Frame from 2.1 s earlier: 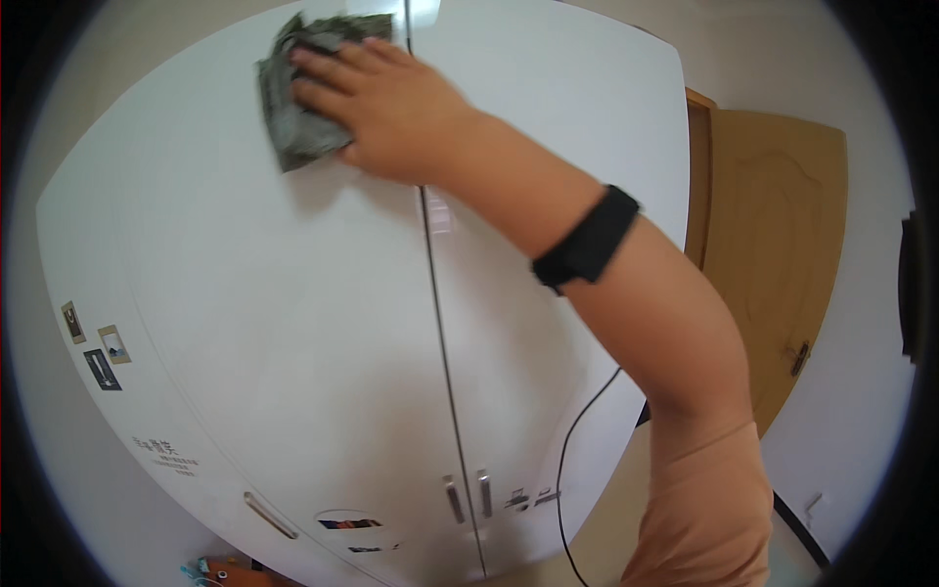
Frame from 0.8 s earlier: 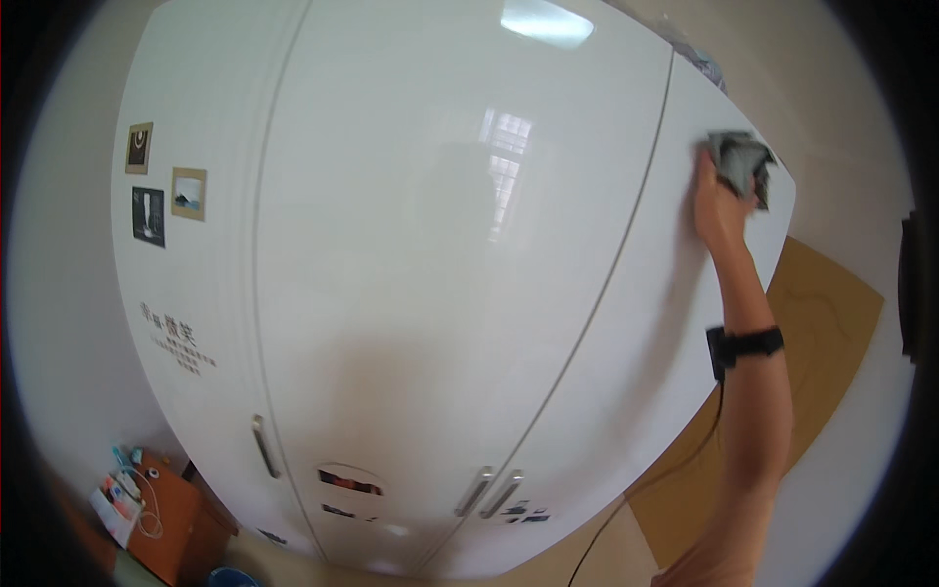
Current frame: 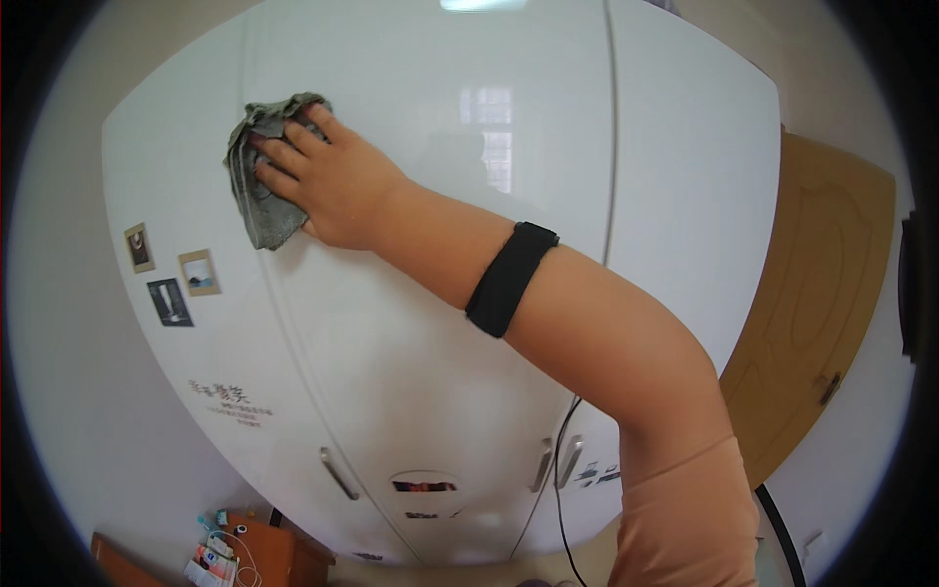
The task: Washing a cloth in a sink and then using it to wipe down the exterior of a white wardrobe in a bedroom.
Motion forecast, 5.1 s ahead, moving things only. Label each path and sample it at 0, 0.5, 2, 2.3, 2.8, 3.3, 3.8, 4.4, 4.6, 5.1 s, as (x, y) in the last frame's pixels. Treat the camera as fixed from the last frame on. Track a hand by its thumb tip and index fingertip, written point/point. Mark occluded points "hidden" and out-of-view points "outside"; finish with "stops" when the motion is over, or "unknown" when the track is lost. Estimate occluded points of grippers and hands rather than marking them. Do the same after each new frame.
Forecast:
gray-green cleaning cloth: (271, 169) (712, 145) (243, 239) (268, 295) (676, 246) (723, 312) (614, 297) (300, 387) (349, 410) (623, 363)
left hand: (372, 576)/(375, 580) (469, 573)/(463, 578) outside outside outside (591, 556)/(592, 552) outside outside outside (333, 555)/(335, 554)
right hand: (299, 205)/(266, 152) (708, 182)/(713, 132) (257, 279)/(231, 232) (298, 310)/(264, 285) (687, 289)/(683, 271) (717, 341)/(717, 307) (578, 336)/(590, 289) (316, 418)/(295, 393) (377, 430)/(349, 412) (624, 393)/(619, 384)

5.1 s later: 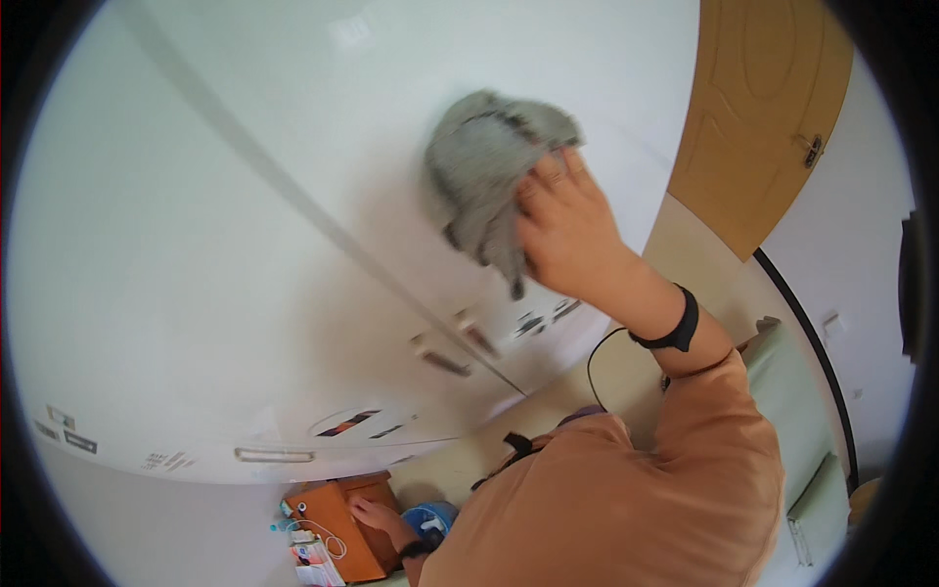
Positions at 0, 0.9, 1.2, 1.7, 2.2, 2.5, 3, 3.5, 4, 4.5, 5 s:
gray-green cleaning cloth: (494, 169) (618, 185) (442, 256) (240, 421) (373, 338) (579, 239) (649, 198) (356, 395) (319, 459) (600, 323) (516, 323)
left hand: (355, 496)/(358, 493) (454, 379)/(412, 376) (405, 452)/(371, 438) (334, 558)/(315, 550) (358, 489)/(345, 470) (419, 412)/(392, 393) (464, 382)/(413, 371) (375, 511)/(342, 502) (355, 537)/(333, 525) (409, 425)/(396, 402) (381, 420)/(364, 403)
right hand: (517, 221)/(502, 208) (577, 239)/(562, 216) (437, 326)/(429, 247) (269, 448)/(238, 437) (414, 360)/(385, 361) (597, 273)/(592, 272) (621, 251)/(613, 218) (391, 432)/(362, 418) (352, 468)/(316, 461) (673, 302)/(647, 269) (531, 355)/(493, 321)

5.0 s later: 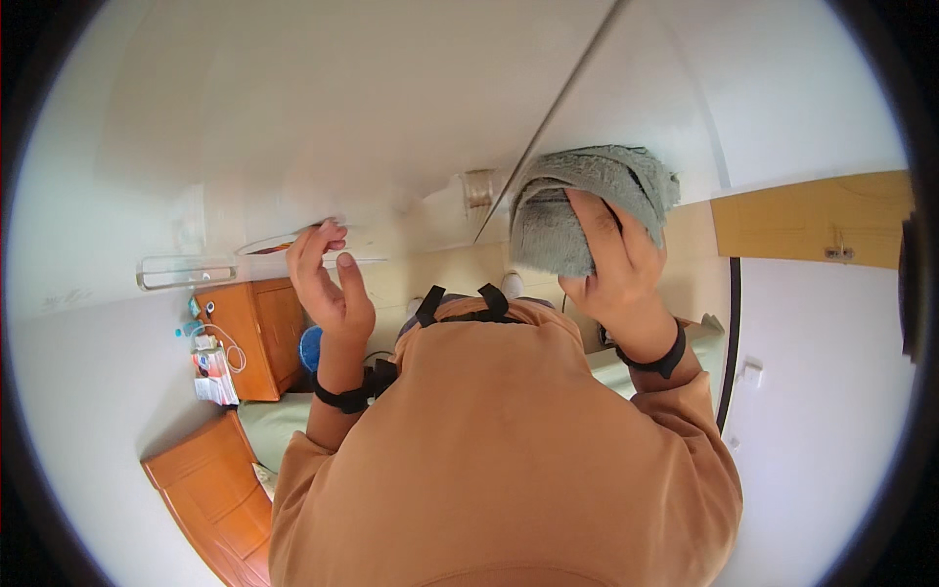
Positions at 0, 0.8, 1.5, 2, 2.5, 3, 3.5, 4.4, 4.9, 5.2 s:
gray-green cleaning cloth: (587, 205) (621, 226) (606, 277) (570, 207) (604, 234) (565, 195) (557, 207) (573, 215) (554, 240) (571, 216)
left hand: (340, 248)/(325, 220) (322, 273)/(322, 250) (320, 285)/(316, 263) (316, 295)/(318, 277) (308, 300)/(308, 282) (329, 296)/(331, 279) (385, 183)/(420, 162) (394, 184)/(423, 169) (381, 194)/(413, 171) unknown
right hand: (576, 249)/(567, 190) (669, 248)/(699, 211) (625, 293)/(612, 234) (600, 237)/(584, 169) (635, 260)/(639, 202) (592, 218)/(574, 157) (586, 227)/(578, 169) (585, 225)/(582, 166) (565, 245)/(550, 212) (567, 220)/(571, 170)

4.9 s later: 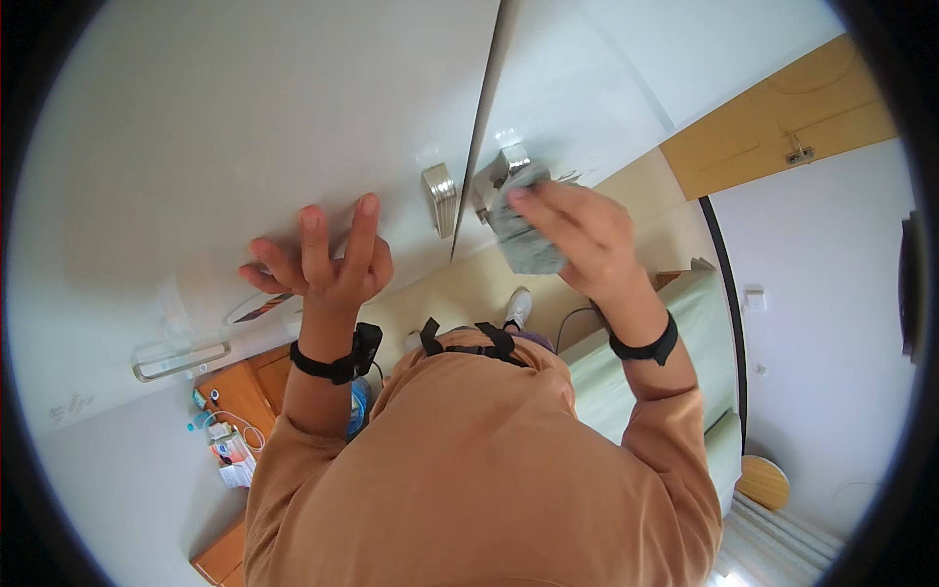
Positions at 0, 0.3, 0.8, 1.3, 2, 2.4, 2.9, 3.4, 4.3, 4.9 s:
gray-green cleaning cloth: (525, 223) (534, 194) (523, 196) (502, 221) (476, 210) (466, 213) (467, 240) (454, 214) (459, 213) (463, 212)
right hand: (537, 226)/(514, 197) (531, 201)/(521, 151) (526, 198)/(539, 151) (521, 229)/(478, 200) (502, 219)/(472, 162) (489, 219)/(459, 164) (496, 228)/(464, 192) (491, 216)/(443, 170) (479, 216)/(458, 161) (490, 209)/(462, 162)

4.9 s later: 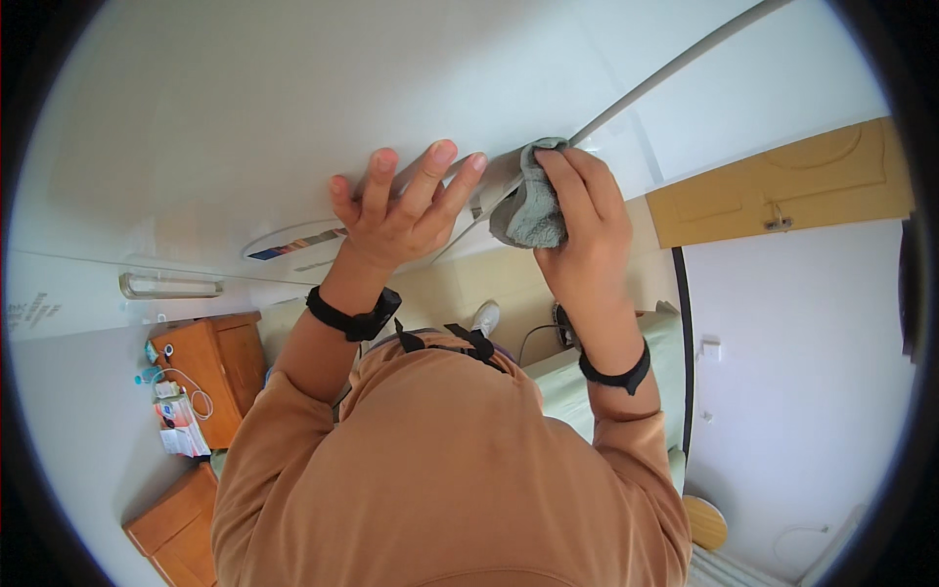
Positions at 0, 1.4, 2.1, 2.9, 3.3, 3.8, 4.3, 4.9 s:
gray-green cleaning cloth: (531, 197) (499, 231) (513, 259) (548, 330) (625, 306) (634, 283) (561, 264) (529, 282)
left hand: (444, 173)/(479, 156) (409, 182)/(442, 153) (368, 222)/(398, 186) (526, 319)/(521, 320) (612, 265)/(611, 273) (773, 479)/(754, 480) (738, 497)/(753, 469) (363, 362)/(364, 373)
right hand: (549, 201)/(549, 154) (520, 239)/(523, 191) (507, 264)/(516, 217) (602, 303)/(571, 273) (659, 299)/(650, 283) (641, 269)/(637, 252) (564, 249)/(556, 229) (537, 272)/(536, 249)

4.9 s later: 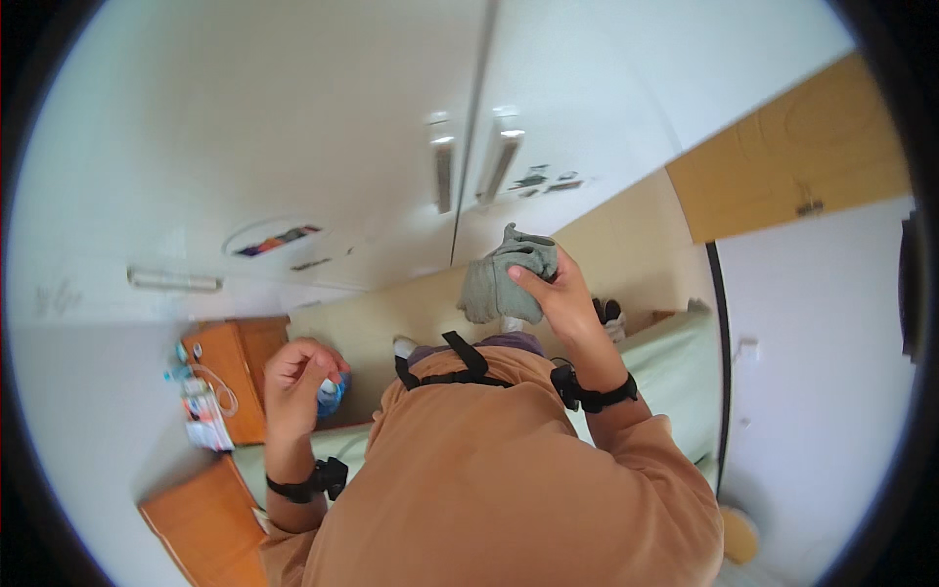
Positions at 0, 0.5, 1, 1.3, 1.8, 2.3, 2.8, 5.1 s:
gray-green cleaning cloth: (508, 277) (748, 218) (743, 52) (564, 65) (241, 197) outside (589, 151) (516, 217)
left hand: (325, 351)/(328, 362) (432, 289)/(430, 294) (341, 386)/(344, 385) (287, 380)/(292, 384) (233, 322)/(236, 325) (262, 305)/(264, 305) (334, 259)/(323, 248) (319, 263)/(307, 251)
right hand: (515, 265)/(516, 242) (771, 238)/(757, 200) (676, 63)/(699, 24) (485, 124)/(488, 81) (244, 250)/(203, 227) outside (577, 173)/(571, 156) (544, 191)/(523, 181)

